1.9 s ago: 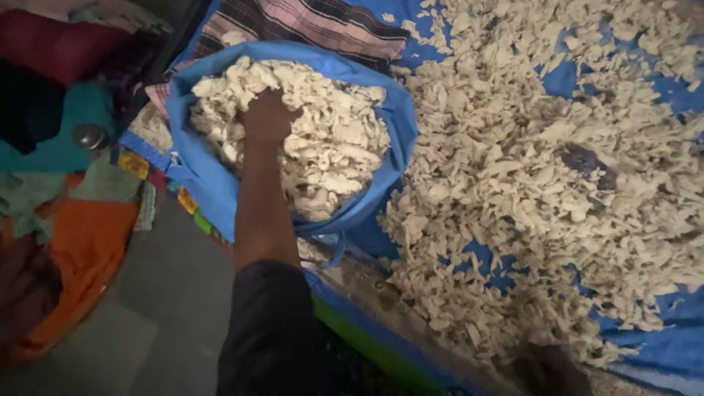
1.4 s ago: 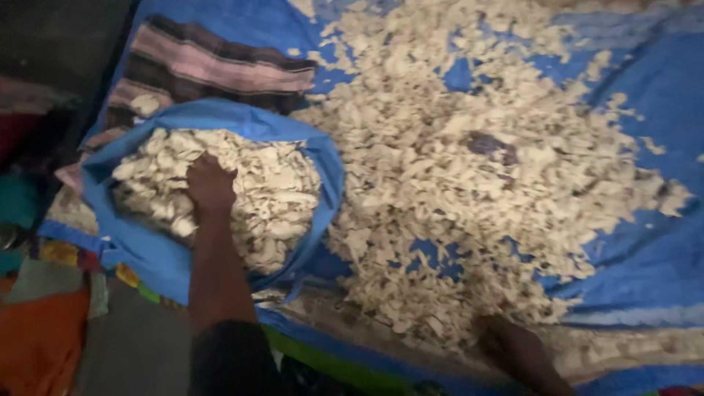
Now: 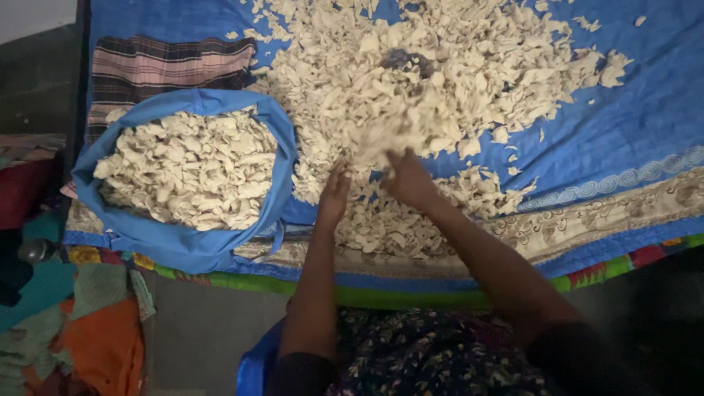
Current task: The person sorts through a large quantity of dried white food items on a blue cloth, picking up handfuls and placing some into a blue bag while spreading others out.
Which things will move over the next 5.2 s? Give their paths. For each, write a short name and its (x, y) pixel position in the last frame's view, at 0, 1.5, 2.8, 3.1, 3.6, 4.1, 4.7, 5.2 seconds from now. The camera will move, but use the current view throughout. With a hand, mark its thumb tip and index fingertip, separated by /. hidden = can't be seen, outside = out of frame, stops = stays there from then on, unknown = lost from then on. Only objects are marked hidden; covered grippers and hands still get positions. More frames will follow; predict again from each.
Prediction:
handful of dried white pieces: hidden (448, 191) (464, 174) (469, 173) (477, 171) (481, 185) stops
small bunch of dried white pieces: hidden (417, 196) hidden (390, 185) (374, 185) (361, 186) (421, 190) hidden
left hand: (350, 177)/(343, 161) (419, 200)/(417, 184) (387, 165)/(394, 160) (398, 185)/(397, 175) (386, 213)/(383, 208) (356, 170)/(358, 168) (432, 195)/(424, 184) (421, 217)/(436, 208)
right hand: (380, 181)/(388, 153) (445, 199)/(436, 182) (457, 182)/(454, 177) (413, 213)/(408, 195) (463, 173)/(471, 168) (465, 191)/(468, 193) (465, 185)/(464, 186) (461, 188)/(463, 191)

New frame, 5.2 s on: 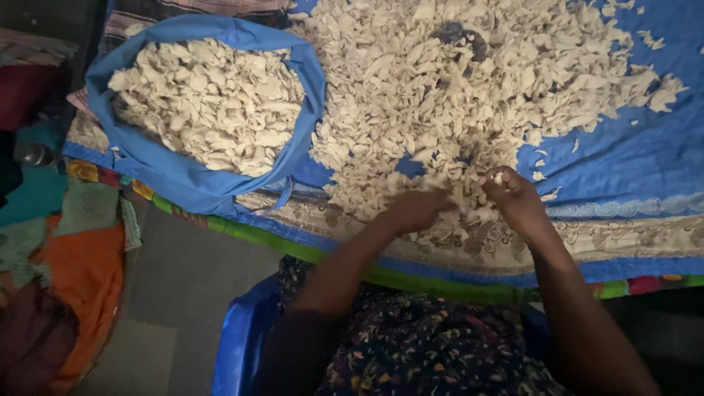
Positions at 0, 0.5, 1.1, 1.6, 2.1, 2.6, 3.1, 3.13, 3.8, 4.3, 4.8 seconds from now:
handful of dried white pieces: (500, 178) (500, 183) (490, 186) (473, 191) (469, 194) (462, 180) (456, 168) (464, 166) (538, 195) (530, 191) (525, 193)
small bunch of dried white pieces: hidden hidden hidden hidden (406, 178) (371, 164) (354, 167) (358, 165) hidden hidden hidden
left hand: (433, 205)/(449, 199) (372, 156)/(367, 147) (418, 157)/(425, 144) (426, 160)/(434, 151) (406, 188)/(399, 173) (381, 166)/(379, 155) (370, 167)/(371, 162) (372, 166)/(372, 161) (406, 152)/(402, 147) (411, 196)/(408, 189) (378, 156)/(368, 150)
right hand: (483, 181)/(484, 185) (484, 185)/(484, 185) (473, 189)/(475, 191) (460, 198)/(463, 189) (468, 191)/(464, 201) (455, 171)/(449, 166) (453, 175)/(451, 160) (459, 174)/(458, 161) (513, 198)/(525, 199) (506, 195)/(511, 194) (502, 196)/(504, 193)

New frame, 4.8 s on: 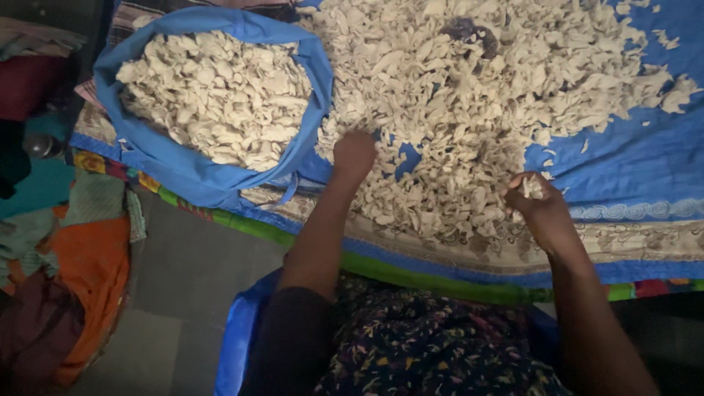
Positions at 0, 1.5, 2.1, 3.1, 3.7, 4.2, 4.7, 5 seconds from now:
handful of dried white pieces: (530, 189) (409, 193) (472, 148) hidden hidden hidden (471, 203) (492, 188)
small bunch of dried white pieces: hidden (374, 174) hidden (378, 194) stops
left hand: (382, 151)/(372, 145) (391, 175)/(386, 169) (389, 194)/(387, 183) (387, 202)/(384, 186) (386, 196)/(387, 189) stops
right hand: (507, 192)/(509, 189) (414, 200)/(409, 181) (463, 157)/(466, 145) (450, 178)/(454, 154) (528, 208)/(516, 200) (465, 151)/(463, 113) (475, 209)/(458, 191) (479, 144)/(474, 127)

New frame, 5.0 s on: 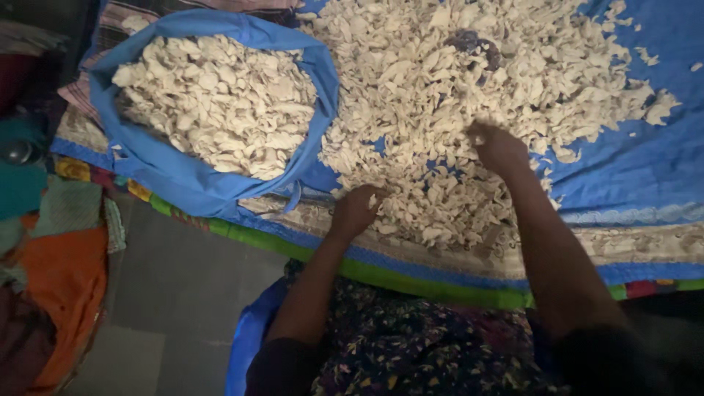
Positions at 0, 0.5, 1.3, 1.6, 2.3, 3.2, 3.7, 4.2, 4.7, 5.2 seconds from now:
handful of dried white pieces: (491, 193) (528, 167) (499, 151) (480, 166) (481, 160) (528, 136) (490, 131) (495, 135) (547, 149) (466, 144)
small bunch of dried white pieces: (374, 201) (375, 202) (367, 196) (382, 167) (449, 172) (430, 160) (451, 136) (448, 136) (464, 162) hidden
left hand: (384, 201)/(385, 196) (384, 200)/(385, 196) (380, 198)/(380, 188) (395, 169)/(398, 158) (449, 181)/(445, 168) (431, 163)/(430, 151) (471, 142)/(459, 127) (450, 146)/(442, 133) (459, 165)/(457, 150) (454, 151)/(446, 135)
right hand: (476, 149)/(470, 132) (509, 173)/(516, 171) (487, 155)/(489, 141) (485, 165)/(485, 156) (478, 165)/(479, 151) (521, 132)/(516, 137) (487, 134)/(485, 133) (488, 138)/(481, 129) (568, 123)/(552, 118) (473, 152)/(465, 137)

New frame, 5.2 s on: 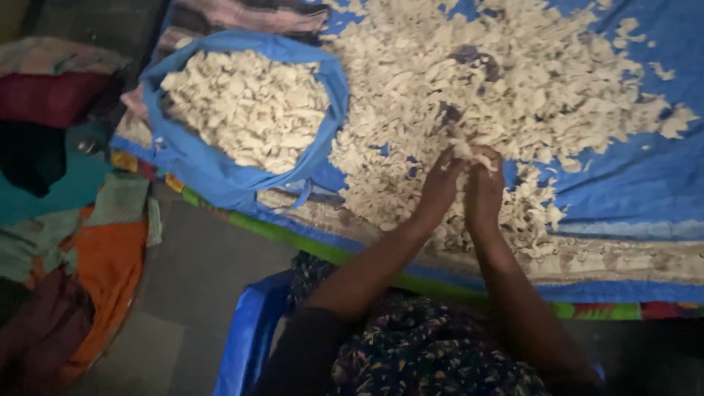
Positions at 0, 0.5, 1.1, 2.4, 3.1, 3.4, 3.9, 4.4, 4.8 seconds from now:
blue bag of dried white pieces: (244, 117) (244, 117) (244, 117) (249, 116) (255, 118) (255, 120) (260, 110) stops
handful of dried white pieces: (475, 155) (495, 160) (340, 107) hidden hidden hidden hidden hidden hidden
left hand: (464, 161)/(458, 147) (484, 181)/(488, 156) (346, 113)/(339, 102) (293, 191)/(289, 174) (273, 195)/(264, 193) (321, 201)/(315, 182) (439, 200)/(442, 183) (444, 204)/(454, 190) (420, 193)/(424, 170)
right hand: (480, 161)/(474, 147) (524, 159)/(504, 133) (488, 160)/(462, 148) (477, 159)/(470, 154) (467, 162)/(459, 163) (487, 154)/(479, 159) (549, 201)/(551, 190) (515, 214)/(524, 199) (589, 184)/(591, 171)

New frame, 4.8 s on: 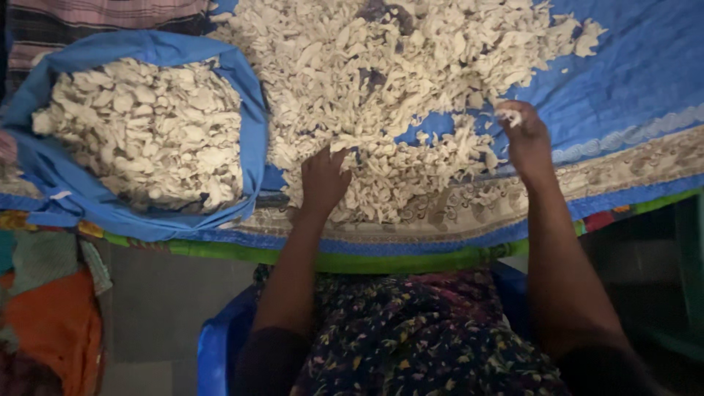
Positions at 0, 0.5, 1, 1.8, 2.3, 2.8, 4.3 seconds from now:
large scoop of dried white flakes: (396, 176) (396, 176) (396, 176) (396, 176) (355, 167) (377, 37) hidden
left hand: (349, 174)/(345, 150) (348, 179)/(342, 153) (351, 188)/(350, 167) (299, 198)/(290, 187) (365, 186)/(355, 198) (352, 57)/(325, 38) (345, 283)/(346, 276)
right hand: (502, 123)/(501, 109) (457, 153)/(465, 141) (463, 115)/(459, 109) (462, 147)/(465, 138) (402, 186)/(403, 181) (457, 45)/(455, 31) (473, 273)/(470, 257)

